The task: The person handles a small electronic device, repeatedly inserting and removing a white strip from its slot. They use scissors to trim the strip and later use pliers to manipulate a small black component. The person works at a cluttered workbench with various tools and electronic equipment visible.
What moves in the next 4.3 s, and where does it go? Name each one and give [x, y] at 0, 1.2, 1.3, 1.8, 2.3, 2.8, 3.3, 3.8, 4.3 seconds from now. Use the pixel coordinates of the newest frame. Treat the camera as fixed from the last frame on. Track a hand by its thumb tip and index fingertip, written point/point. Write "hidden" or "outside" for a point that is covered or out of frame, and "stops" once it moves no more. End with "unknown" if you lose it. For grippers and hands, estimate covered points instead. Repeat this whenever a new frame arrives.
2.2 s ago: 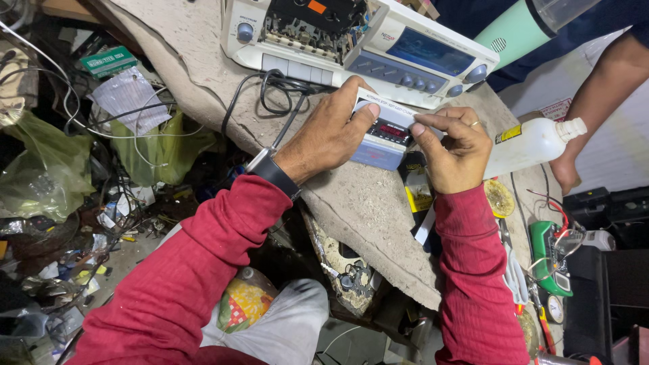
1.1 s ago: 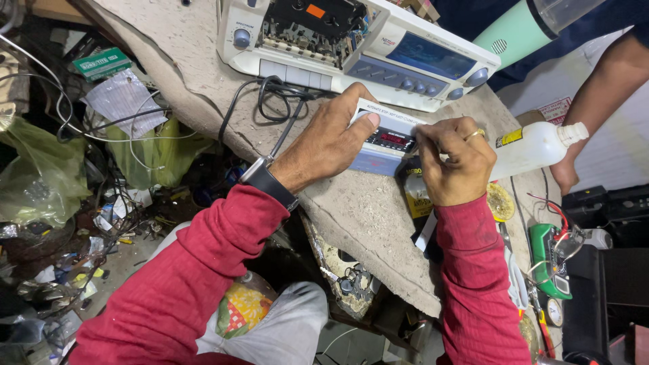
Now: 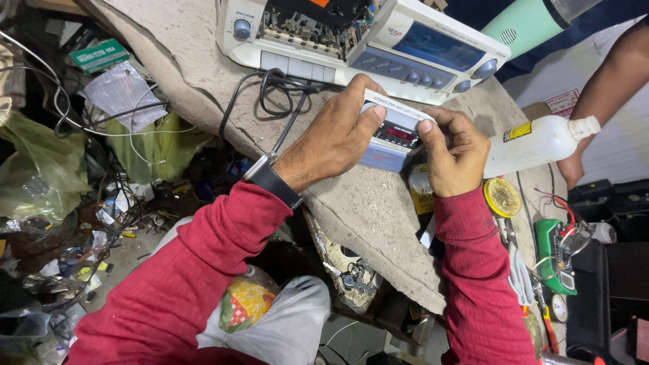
white and blue cassette door panel with display module: [390, 132] [393, 129] [393, 129] [391, 128] [393, 130] [390, 132] [381, 120] [384, 112] [384, 130]
white strip: [403, 119] [405, 116] [405, 116] [404, 117] [401, 116] [399, 115] [383, 107] [392, 109] [390, 115]
left hand: [381, 106]/[378, 102] [377, 100]/[373, 94] [375, 100]/[373, 93] [385, 107]/[378, 95] [391, 128]/[379, 95] [388, 128]/[375, 111] [380, 127]/[377, 105] [363, 124]/[374, 100] [383, 128]/[375, 102]
right hand: [425, 123]/[427, 114] [432, 129]/[438, 113] [431, 129]/[438, 114] [429, 128]/[434, 112] [430, 130]/[436, 116] [429, 132]/[435, 117] [377, 123]/[388, 96] [366, 108]/[382, 96] [419, 121]/[426, 103]

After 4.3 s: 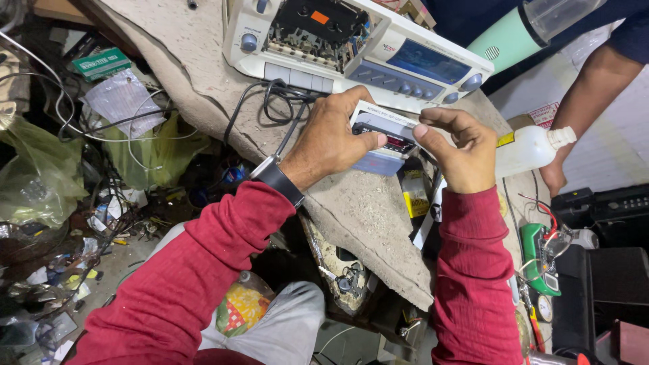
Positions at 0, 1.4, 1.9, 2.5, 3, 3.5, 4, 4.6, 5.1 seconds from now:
white and blue cassette door panel with display module: [385, 139] [461, 195] [446, 175] [434, 137] [420, 128] [404, 136] [407, 137] [400, 135] [394, 132]
left hand: [384, 136]/[378, 112] [382, 134]/[372, 112] [383, 136]/[372, 118] [388, 136]/[378, 123] stops
right hand: [418, 131]/[424, 114] [435, 143]/[440, 127] [424, 144]/[448, 132] [427, 143]/[439, 142] [431, 142]/[431, 141] stops

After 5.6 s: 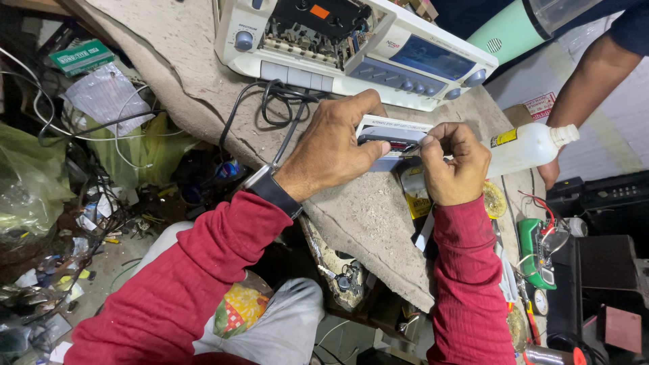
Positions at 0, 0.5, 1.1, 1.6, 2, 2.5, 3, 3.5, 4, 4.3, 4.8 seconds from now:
white and blue cassette door panel with display module: [393, 142] [387, 137] [379, 125] [363, 130] stops
white strip: [396, 133] [409, 120] [453, 161] [461, 218] [474, 277] [466, 278] [476, 258] [474, 229] [479, 234] [474, 232] [469, 222]
grey-handled scissors: [505, 267] [505, 267] [505, 267] [505, 267] [505, 267] [505, 267] [505, 267] [515, 266] [552, 353] [499, 328] [457, 325]
left hand: [387, 145]/[377, 128] [380, 138]/[371, 108] [379, 119]/[347, 66] [366, 137]/[362, 98] [476, 297]/[479, 284] [470, 292]/[457, 280] [462, 255]/[453, 249] [460, 223]/[453, 220] [466, 228]/[456, 228] [460, 226]/[450, 226] [453, 219]/[446, 216]
right hand: [429, 139]/[431, 139] [450, 138]/[448, 139] [499, 201]/[494, 197] [503, 259]/[499, 254] [481, 277]/[480, 274] [467, 279]/[471, 277] [527, 271]/[542, 266] [528, 272]/[529, 256] [461, 364]/[496, 323] [425, 361]/[448, 318] outside/[422, 304]

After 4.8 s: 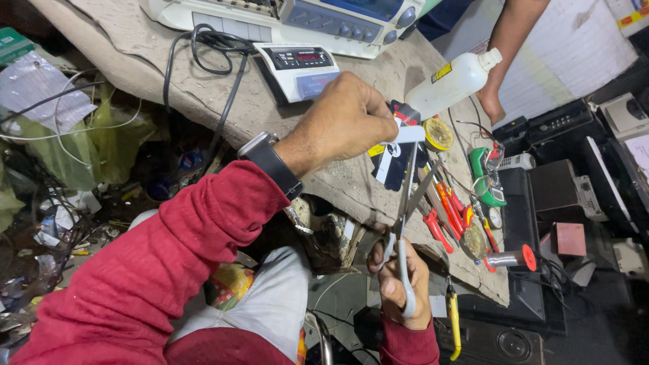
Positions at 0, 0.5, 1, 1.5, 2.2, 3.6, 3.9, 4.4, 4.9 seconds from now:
white strip: [405, 135] [407, 171] [408, 167] [411, 163] [409, 161] [415, 158] [396, 146] [391, 146] [389, 162]
grey-handled scissors: [402, 223] [394, 202] [394, 196] [396, 195] [397, 196] [402, 196] [410, 204] [406, 208] [407, 203]
left hand: [390, 134]/[385, 135] [394, 166]/[383, 167] [390, 165]/[381, 164] [395, 160]/[379, 155] [392, 159]/[379, 157] [403, 154]/[385, 134] [401, 189]/[379, 184] [418, 147]/[416, 153] [413, 169]/[408, 176]
right hand: [391, 287]/[380, 229] [381, 264]/[376, 212] [376, 256]/[373, 230] [372, 251]/[377, 216] [370, 252]/[373, 221] [373, 248]/[377, 222] [382, 246]/[384, 220] [375, 255]/[381, 225] [382, 249]/[380, 222]

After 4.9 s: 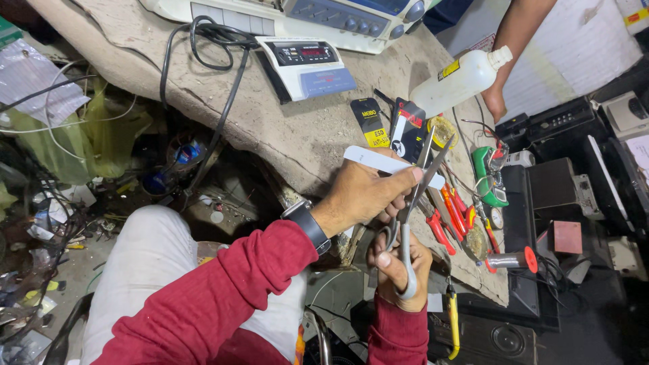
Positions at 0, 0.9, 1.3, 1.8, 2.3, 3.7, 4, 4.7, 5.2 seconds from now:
white strip: [393, 166] [392, 162] [389, 160] [383, 171] [365, 234] [373, 219] [373, 220] [369, 225] [368, 227]
grey-handled scissors: [411, 208] [410, 205] [407, 202] [447, 200] [459, 181] [391, 214] [391, 212] [396, 216] [399, 218]
left hand: [418, 175]/[412, 181] [415, 167]/[411, 176] [414, 164]/[412, 172] [406, 171]/[408, 155] [391, 206]/[411, 172] [388, 184]/[390, 184] [387, 184]/[390, 184] [390, 186]/[393, 186] [393, 184]/[394, 188]
right hand: [385, 256]/[382, 226] [384, 247]/[382, 225] [376, 246]/[377, 223] [418, 231]/[419, 210] [408, 200]/[424, 184] [347, 250]/[382, 216] [348, 247]/[382, 216] [356, 252]/[389, 220] [360, 252]/[395, 223]

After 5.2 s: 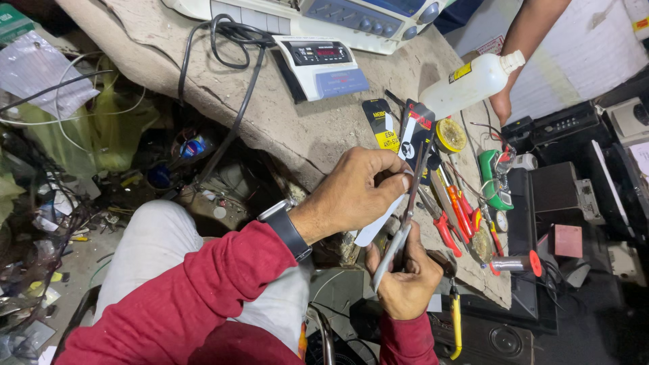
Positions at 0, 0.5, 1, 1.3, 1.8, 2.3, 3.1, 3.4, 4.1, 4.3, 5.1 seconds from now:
white and blue cassette door panel with display module: [321, 66] [321, 66] [321, 66] [321, 66] [321, 66] [321, 66] [321, 66] [321, 66] [352, 75] [355, 76] [349, 78]
white strip: [379, 221] [360, 221] [359, 220] [349, 220] [393, 181] [361, 173] [400, 124] [383, 17] [387, 77] [392, 74] [359, 65]
grey-handled scissors: [409, 213] [411, 217] [413, 219] [414, 222] [492, 212] [481, 220] [477, 213] [474, 208] stops
left hand: [407, 179]/[407, 183] [404, 181]/[404, 181] [405, 182]/[405, 182] [405, 192]/[402, 189] [409, 171]/[411, 181] [389, 158]/[394, 169] [391, 118]/[401, 84] [288, 4]/outside [331, 79]/[318, 36] [331, 86]/[326, 42] [343, 80]/[337, 29]
right hand: [368, 245]/[404, 218] [377, 252]/[409, 221] [382, 253]/[413, 225] [386, 259]/[415, 228] [455, 243]/[483, 228] [462, 211]/[483, 212] [410, 129]/[409, 117] [422, 31]/[419, 34] [418, 80]/[414, 83] [429, 81]/[426, 81] [390, 88]/[398, 81]

